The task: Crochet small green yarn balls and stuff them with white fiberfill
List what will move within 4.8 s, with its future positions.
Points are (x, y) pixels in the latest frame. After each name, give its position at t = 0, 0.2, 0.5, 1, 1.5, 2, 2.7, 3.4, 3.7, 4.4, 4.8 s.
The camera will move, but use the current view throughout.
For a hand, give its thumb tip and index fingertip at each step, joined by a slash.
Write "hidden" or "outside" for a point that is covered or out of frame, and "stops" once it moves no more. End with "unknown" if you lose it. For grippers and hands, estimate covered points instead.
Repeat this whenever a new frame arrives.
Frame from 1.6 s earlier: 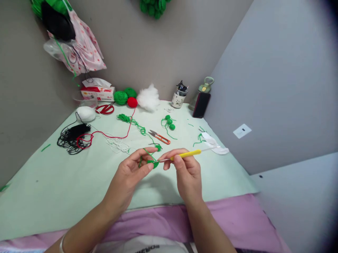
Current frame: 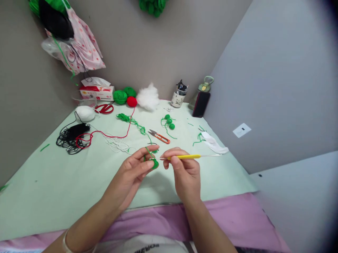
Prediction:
yellow-handled crochet hook: (186, 157) (186, 158) (187, 156) (189, 157) (195, 164) (188, 154) (188, 159) (184, 168) (189, 154) (186, 152) (188, 155)
left hand: (156, 159)/(157, 146) (157, 160)/(159, 148) (156, 162)/(158, 150) (155, 162)/(157, 151) (152, 157)/(152, 144) (156, 161)/(155, 143) (157, 161)/(159, 148) (160, 160)/(161, 144) (154, 160)/(158, 149) (156, 164)/(163, 152) (158, 162)/(162, 151)
right hand: (172, 156)/(164, 158) (171, 156)/(163, 157) (173, 156)/(163, 158) (175, 157)/(165, 160) (176, 160)/(168, 159) (177, 154)/(168, 158) (173, 157)/(165, 159) (166, 163)/(159, 159) (179, 153)/(171, 156) (178, 151)/(172, 156) (175, 154)/(168, 157)

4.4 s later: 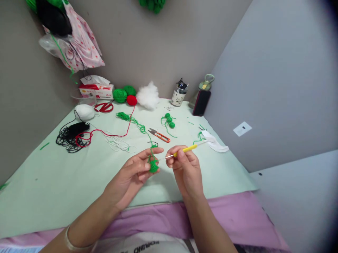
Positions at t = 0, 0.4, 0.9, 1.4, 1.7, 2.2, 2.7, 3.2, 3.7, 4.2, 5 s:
yellow-handled crochet hook: (186, 150) (187, 153) (185, 168) (185, 157) (187, 153) (164, 186) (185, 160) (186, 158) (188, 154) (188, 170) (184, 159)
green crochet piece in progress: (154, 167) (159, 163) (153, 161) (156, 164) (155, 163) (155, 160) (155, 162) (157, 163) (154, 163) (153, 160) (158, 166)
left hand: (155, 162)/(162, 150) (158, 160)/(162, 149) (155, 162)/(158, 151) (155, 159)/(157, 145) (156, 160)/(157, 146) (157, 159)/(156, 144) (157, 157)/(158, 146) (157, 159)/(159, 146) (156, 161)/(158, 149) (155, 157)/(159, 148) (160, 163)/(163, 150)
right hand: (178, 149)/(171, 154) (175, 152)/(168, 155) (168, 166)/(159, 162) (174, 156)/(165, 158) (177, 152)/(168, 156) (161, 170)/(150, 164) (166, 159)/(159, 157) (171, 156)/(164, 157) (176, 154)/(167, 158) (170, 163)/(162, 159) (171, 157)/(163, 159)

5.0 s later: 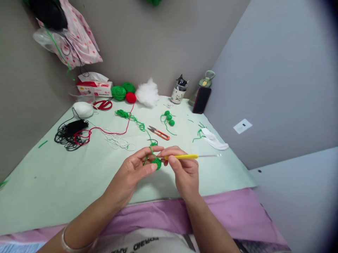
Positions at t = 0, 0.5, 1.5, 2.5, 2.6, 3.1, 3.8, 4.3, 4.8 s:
yellow-handled crochet hook: (183, 157) (190, 157) (178, 176) (191, 154) (185, 153) (188, 149) (190, 156) (174, 180) (185, 153)
green crochet piece in progress: (157, 164) (150, 156) (152, 161) (150, 157) (156, 161) (155, 162) (153, 157) (154, 163) (157, 162)
left hand: (159, 161)/(162, 148) (153, 153)/(155, 144) (157, 159)/(153, 142) (153, 154)/(157, 145) (156, 157)/(159, 145) (157, 159)/(158, 149) (154, 154)/(158, 143) (156, 154)/(160, 148) (158, 158)/(162, 147)
right hand: (170, 155)/(163, 157) (174, 154)/(166, 154) (162, 169)/(154, 161) (176, 152)/(166, 152) (173, 152)/(164, 154) (177, 150)/(168, 154) (176, 154)/(168, 154) (163, 164)/(154, 159) (172, 151)/(164, 152)

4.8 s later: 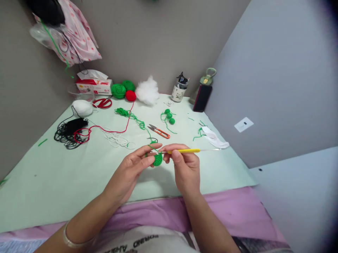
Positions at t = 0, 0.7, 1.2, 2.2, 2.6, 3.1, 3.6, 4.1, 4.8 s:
yellow-handled crochet hook: (185, 151) (165, 183) (187, 151) (185, 147) (185, 150) (195, 147) (189, 155) (188, 155) (200, 153)
green crochet piece in progress: (157, 160) (153, 159) (155, 159) (168, 170) (169, 176) (174, 164) (159, 160) (158, 163) (153, 161)
small green crocheted ball: (154, 143) (154, 143) (154, 143) (131, 140) (126, 143) stops
small green crocheted cup: hidden hidden hidden (90, 128) (99, 144) stops
loose green yarn: (133, 117) (133, 117) (133, 117) (133, 117) (132, 112) (132, 110) (128, 112) (129, 114) (129, 115)
left hand: (157, 156)/(161, 145) (157, 157)/(155, 141) (158, 157)/(154, 139) (101, 120)/(95, 120) (160, 153)/(152, 165) (159, 158)/(163, 162) (162, 160)/(159, 138) (159, 159)/(161, 145) (154, 152)/(156, 153)
right hand: (171, 149)/(163, 151) (159, 167)/(148, 162) (177, 150)/(168, 151) (179, 150)/(173, 157) (175, 154)/(169, 161) (185, 146)/(178, 151) (170, 151)/(164, 151) (169, 151)/(163, 150) (184, 150)/(176, 149)

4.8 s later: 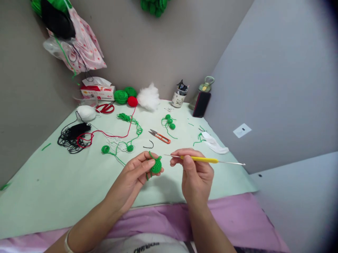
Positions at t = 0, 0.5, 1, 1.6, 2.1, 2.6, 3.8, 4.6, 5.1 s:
yellow-handled crochet hook: (201, 159) (199, 163) (196, 166) (188, 164) (191, 156) (194, 166) (190, 153) (189, 172) (188, 180)
left hand: (156, 157)/(158, 158) (157, 158)/(159, 158) (158, 158)/(159, 158) (163, 165)/(159, 141) (159, 163)/(156, 144) (159, 158)/(158, 144) (157, 160)/(159, 149) (159, 162)/(158, 149) (161, 162)/(159, 147)
right hand: (185, 155)/(178, 155) (182, 159)/(176, 159) (177, 161)/(171, 160) (171, 161)/(166, 161) (180, 155)/(170, 160) (176, 160)/(167, 159) (180, 153)/(170, 157) (172, 168)/(164, 165) (171, 170)/(162, 168)

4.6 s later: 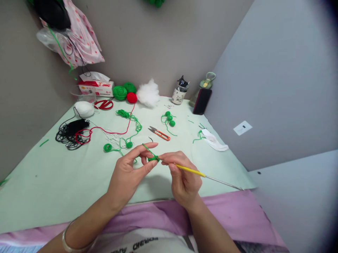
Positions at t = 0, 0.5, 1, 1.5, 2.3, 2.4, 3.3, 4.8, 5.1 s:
yellow-handled crochet hook: (189, 169) (186, 177) (187, 168) (195, 159) (184, 156) (187, 152) (192, 162) (189, 154) (187, 151)
small green crocheted cup: (108, 148) (108, 148) (108, 148) (119, 154) stops
right hand: (171, 165)/(162, 162) (170, 168)/(161, 165) (170, 164)/(162, 162) (179, 156)/(171, 156) (170, 153)/(164, 152) (172, 152)/(166, 152) (176, 159)/(166, 157) (176, 153)/(167, 155) (177, 151)/(169, 153)

